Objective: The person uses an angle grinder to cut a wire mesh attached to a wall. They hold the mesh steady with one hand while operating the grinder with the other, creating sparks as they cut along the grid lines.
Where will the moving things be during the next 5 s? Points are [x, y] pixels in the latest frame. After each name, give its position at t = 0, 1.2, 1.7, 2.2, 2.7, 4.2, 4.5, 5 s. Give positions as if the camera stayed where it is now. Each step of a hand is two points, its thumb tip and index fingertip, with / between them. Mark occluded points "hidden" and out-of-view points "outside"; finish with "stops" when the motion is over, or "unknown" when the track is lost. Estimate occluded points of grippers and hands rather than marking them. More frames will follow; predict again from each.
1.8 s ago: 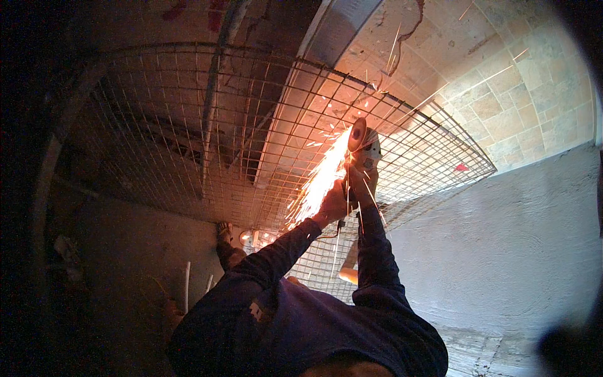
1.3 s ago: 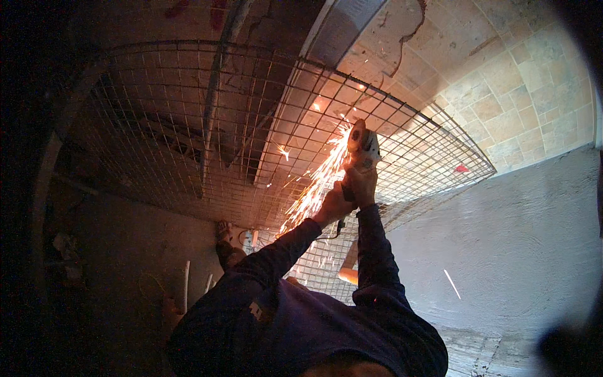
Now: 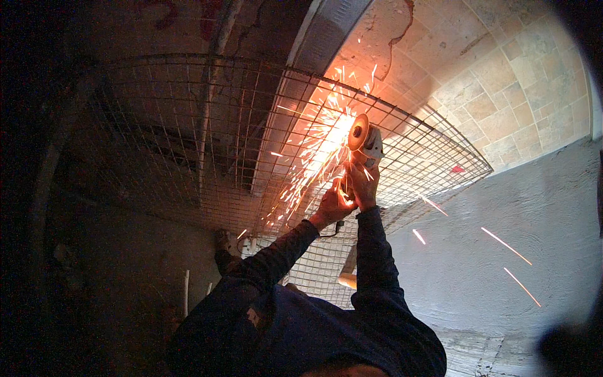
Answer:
orange and black angle grinder: [361, 157] [363, 156] [363, 156] [364, 155] [364, 155] [373, 146] stops
left hand: [362, 202]/[348, 184] [361, 201]/[345, 186] [361, 202]/[345, 184] [363, 199]/[348, 184] [367, 201]/[354, 184] [369, 193]/[353, 176] stops
right hand: [346, 162]/[353, 157] [347, 163]/[355, 159] [350, 161]/[355, 162] [349, 162]/[352, 157] [351, 158]/[357, 158] [355, 152]/[363, 150] stops

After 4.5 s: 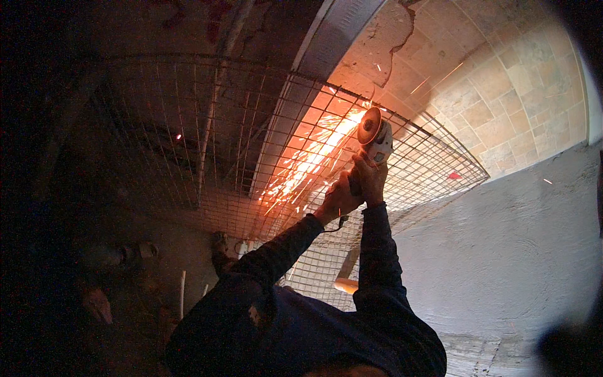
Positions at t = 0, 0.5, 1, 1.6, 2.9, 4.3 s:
orange and black angle grinder: [371, 151] [373, 150] [374, 150] [375, 149] [374, 232] [395, 266]
left hand: [367, 195]/[350, 179] [369, 195]/[356, 181] [370, 192]/[357, 180] [372, 193]/[357, 175] [303, 277]/[288, 260] [222, 259]/[212, 255]
right hand: [354, 156]/[360, 156] [355, 156]/[363, 155] [355, 157]/[360, 154] [360, 153]/[361, 146] [363, 235]/[363, 235] [386, 265]/[386, 272]

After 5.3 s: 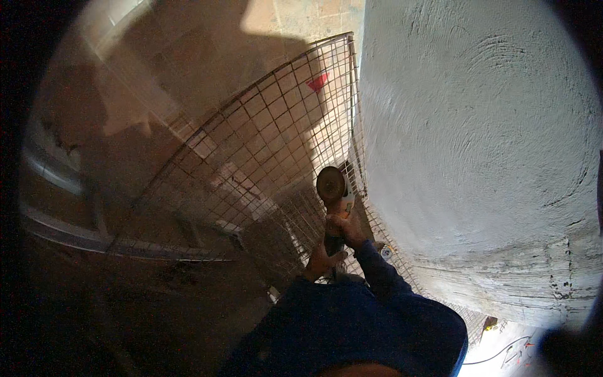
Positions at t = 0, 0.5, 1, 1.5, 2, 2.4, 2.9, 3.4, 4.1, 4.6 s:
orange and black angle grinder: [334, 209] [319, 235] [306, 257] [338, 256] [344, 243] [340, 251] [337, 273] [329, 308] [339, 299] [355, 264]
left hand: [346, 252]/[328, 234] [327, 279]/[319, 263] [313, 295]/[311, 284] [340, 298]/[335, 283] [362, 281]/[350, 270] [365, 280]/[351, 275] [365, 305]/[346, 299] [360, 332]/[345, 320] [369, 325]/[357, 315] [379, 296]/[367, 288]
right hand: [332, 215]/[330, 213] [313, 245]/[312, 242] [296, 268]/[299, 267] [330, 263]/[329, 268] [341, 251]/[341, 256] [338, 260]/[339, 263] [337, 277]/[339, 281] [332, 312]/[332, 312] [339, 308]/[338, 308] [354, 273]/[351, 275]

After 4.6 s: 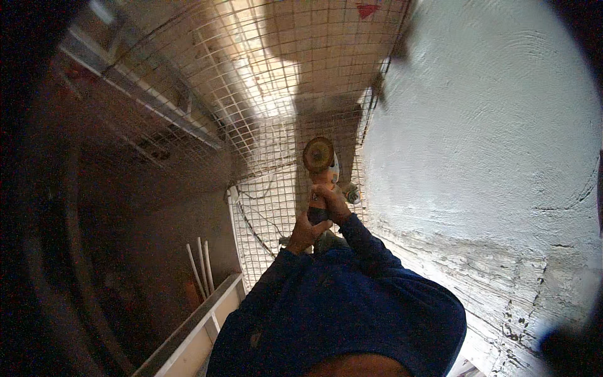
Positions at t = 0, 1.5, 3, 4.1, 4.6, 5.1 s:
orange and black angle grinder: [321, 179] [301, 190] [314, 208] [296, 241] [296, 239] [285, 231]
wire mesh panel: [184, 94] [184, 94] [184, 94] [191, 99] [193, 97] [196, 85]
left hand: [331, 222]/[322, 211] [292, 234]/[288, 213] [267, 204]/[270, 201] [181, 33]/[175, 17] [189, 34]/[186, 11] [254, 6]/outside
right hand: [316, 188]/[311, 190] [295, 192]/[295, 197] [313, 210]/[311, 205] [297, 241]/[293, 236] [294, 238]/[291, 232] [291, 233]/[286, 225]

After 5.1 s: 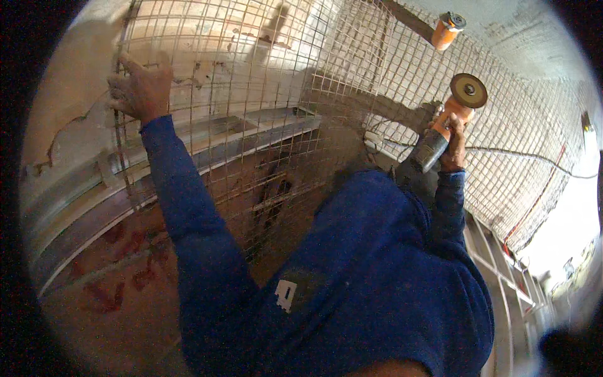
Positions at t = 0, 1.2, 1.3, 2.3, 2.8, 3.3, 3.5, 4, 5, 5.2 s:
orange and black angle grinder: [449, 120] [418, 123] [423, 127] [374, 127] [362, 129] [347, 119] [338, 115] [368, 88] [418, 11] [424, 10]
wire mesh panel: [236, 127] [223, 130] [223, 130] [228, 124] [227, 122] [230, 117] [237, 100] [251, 79] [244, 90] [245, 87]
left hand: [159, 54]/[121, 55] [97, 34]/[88, 35] [108, 35]/[105, 27] [126, 14]/[123, 25] [122, 18]/[123, 26] [118, 26]/[122, 28] [136, 21]/[138, 21] outside [145, 34]/[147, 51] [145, 32]/[149, 50]
right hand: [455, 116]/[442, 114] [420, 123]/[408, 122] [424, 125]/[412, 124] [366, 130]/[365, 127] [354, 134]/[353, 130] [333, 128]/[333, 122] [327, 120]/[328, 113] [362, 84]/[362, 79] [414, 6]/[405, 9] [421, 5]/[414, 9]

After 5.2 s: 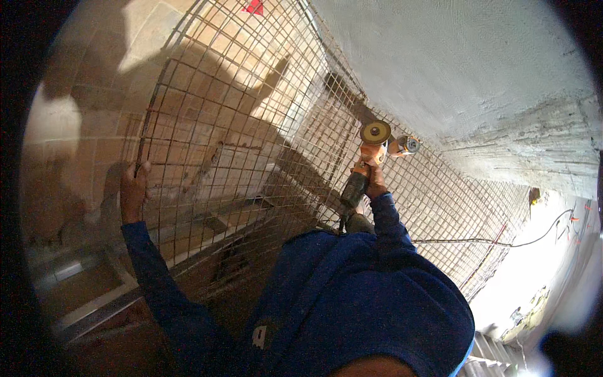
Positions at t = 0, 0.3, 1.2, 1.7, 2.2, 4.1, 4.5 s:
orange and black angle grinder: [367, 161] [380, 157] [370, 178] [354, 216] [314, 231] [274, 230] [274, 229]
wire mesh panel: [217, 210] [219, 214] [214, 222] [214, 249] [213, 256] stops
left hand: [147, 159]/[147, 173] [150, 164]/[143, 165] [153, 160]/[147, 162] [145, 160]/[136, 156] [314, 270]/[299, 252] [283, 260]/[277, 253] [283, 258]/[277, 252]
right hand: [366, 159]/[360, 159] [383, 153]/[372, 155] [371, 172]/[362, 173] [353, 215]/[349, 210] [313, 232]/[312, 229] [270, 234]/[270, 234] [268, 241]/[268, 236]

